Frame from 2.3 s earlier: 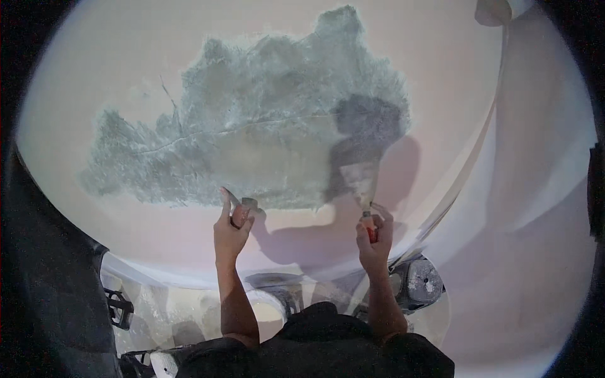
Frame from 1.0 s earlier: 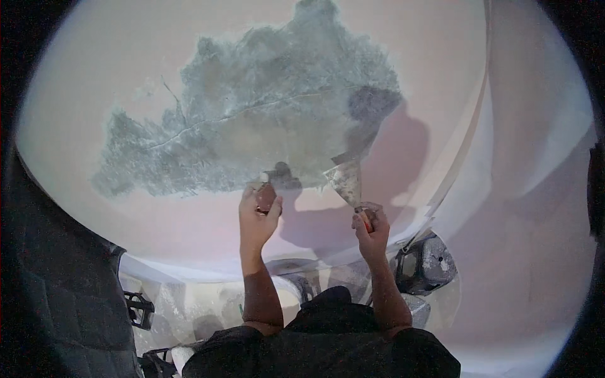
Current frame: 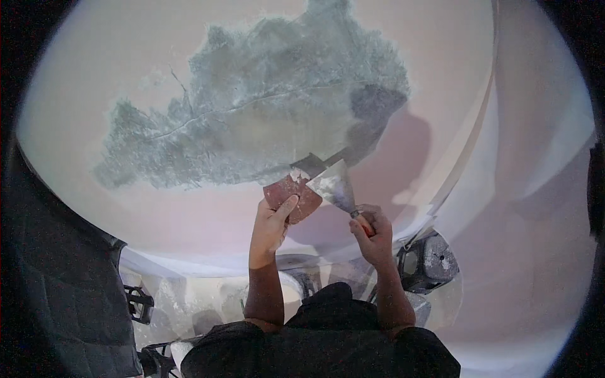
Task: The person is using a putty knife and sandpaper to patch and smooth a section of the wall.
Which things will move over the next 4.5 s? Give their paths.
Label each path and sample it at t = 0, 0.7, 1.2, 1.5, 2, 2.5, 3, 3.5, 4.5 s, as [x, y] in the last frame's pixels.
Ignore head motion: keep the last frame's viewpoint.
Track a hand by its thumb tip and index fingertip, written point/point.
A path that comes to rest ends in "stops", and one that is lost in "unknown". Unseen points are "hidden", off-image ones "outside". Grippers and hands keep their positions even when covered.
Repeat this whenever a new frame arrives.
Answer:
putty knife with orange handle: [342, 198] [338, 199] [352, 176] [348, 174] [344, 157] [338, 164] [373, 181] [355, 166] [359, 163]
reddish-brown sandpaper: [292, 198] [291, 210] [278, 119] [282, 126] [284, 125] [280, 116] [283, 113] [295, 121] [293, 125]
left hand: [294, 198]/[296, 189] [286, 209]/[289, 199] [273, 134]/[283, 103] [292, 139]/[284, 108] [296, 139]/[286, 105] [293, 134]/[284, 105] [295, 135]/[280, 104] [296, 132]/[287, 103] [283, 135]/[278, 106]
right hand: [354, 221]/[359, 210] [345, 221]/[354, 208] [357, 194]/[361, 186] [354, 194]/[358, 186] [350, 178]/[355, 167] [348, 186]/[355, 174] [380, 203]/[386, 191] [360, 188]/[369, 165] [359, 183]/[362, 177]

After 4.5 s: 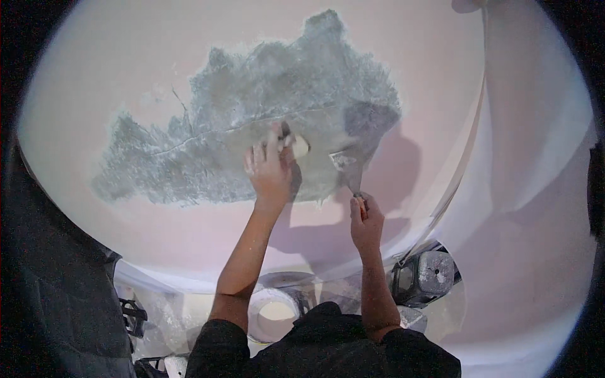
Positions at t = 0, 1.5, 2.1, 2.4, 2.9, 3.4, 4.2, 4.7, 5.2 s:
putty knife with orange handle: [354, 181] [395, 251] [416, 273] [339, 190] [316, 110] [317, 89] [327, 148] [328, 133] [326, 118]
reddish-brown sandpaper: [291, 146] [236, 298] [207, 307] [201, 144] [245, 111] [253, 107] stops
left hand: [281, 155]/[277, 127] [214, 280]/[229, 281] [218, 310]/[212, 305] [222, 151]/[195, 135] [248, 116]/[246, 96] [254, 113]/[255, 92] [253, 110]/[252, 92] [255, 117]/[253, 90] [254, 113]/[256, 93]
right hand: [354, 201]/[357, 195] [391, 274]/[389, 265] [405, 292]/[412, 291] [346, 220]/[350, 189] [321, 132]/[321, 96] [318, 122]/[323, 87] [329, 173]/[332, 143] [332, 167]/[334, 134] [333, 154]/[330, 120]

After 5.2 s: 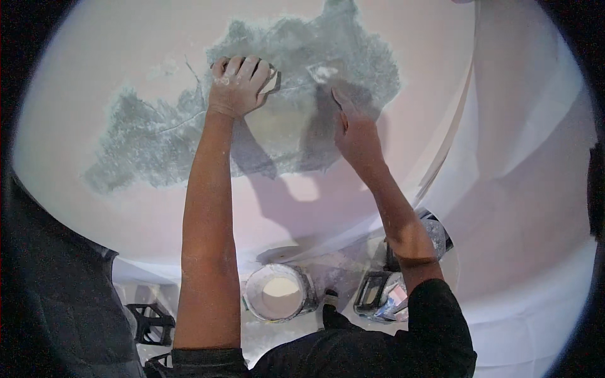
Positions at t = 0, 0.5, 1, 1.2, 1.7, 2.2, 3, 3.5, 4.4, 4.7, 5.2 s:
putty knife with orange handle: [334, 92] [325, 112] [337, 143] [349, 104] [337, 162] [335, 186] [344, 222] [339, 187] [352, 159] [357, 168] [354, 159]
reddish-brown sandpaper: [259, 77] [259, 81] [261, 80] [259, 80] [257, 80] [262, 79] [260, 81] [258, 81] [287, 138] [292, 149] [268, 132]
left hand: [261, 87]/[265, 68] [261, 88]/[264, 69] [264, 85]/[266, 68] [263, 85]/[266, 67] [262, 84]/[262, 68] [266, 84]/[266, 66] [265, 85]/[265, 67] [263, 85]/[260, 69] [314, 167]/[315, 161] [321, 184]/[332, 171] [320, 161]/[328, 144]
right hand: [340, 124]/[337, 93] [333, 134]/[333, 108] [338, 163]/[340, 161] [349, 132]/[350, 106] [336, 184]/[340, 164] [334, 201]/[336, 186] [346, 239]/[348, 221] [337, 204]/[342, 186] [367, 195]/[362, 164] [369, 205]/[365, 173] [373, 187]/[369, 159]

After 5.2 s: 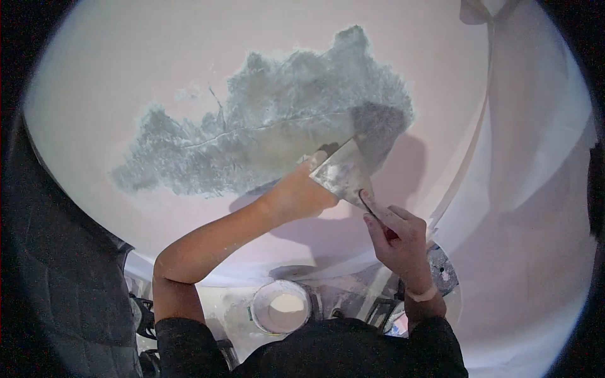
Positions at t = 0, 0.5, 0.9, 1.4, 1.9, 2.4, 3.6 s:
putty knife with orange handle: [355, 189] [347, 153] [335, 169] [338, 183] [348, 181] [350, 180] [345, 156]
reddish-brown sandpaper: [282, 157] [263, 141] [250, 175] [266, 185] [264, 185] [265, 195] [279, 178]
left hand: [328, 188]/[336, 172] [278, 151]/[266, 136] [260, 178]/[239, 154] [281, 191]/[244, 171] [271, 194]/[249, 169] [268, 204]/[253, 182] [283, 187]/[275, 168]
right hand: [372, 216]/[368, 190] [351, 174]/[353, 151] [337, 190]/[338, 170] [339, 206]/[351, 184] [349, 206]/[358, 193] [350, 202]/[362, 191] [344, 176]/[351, 166]

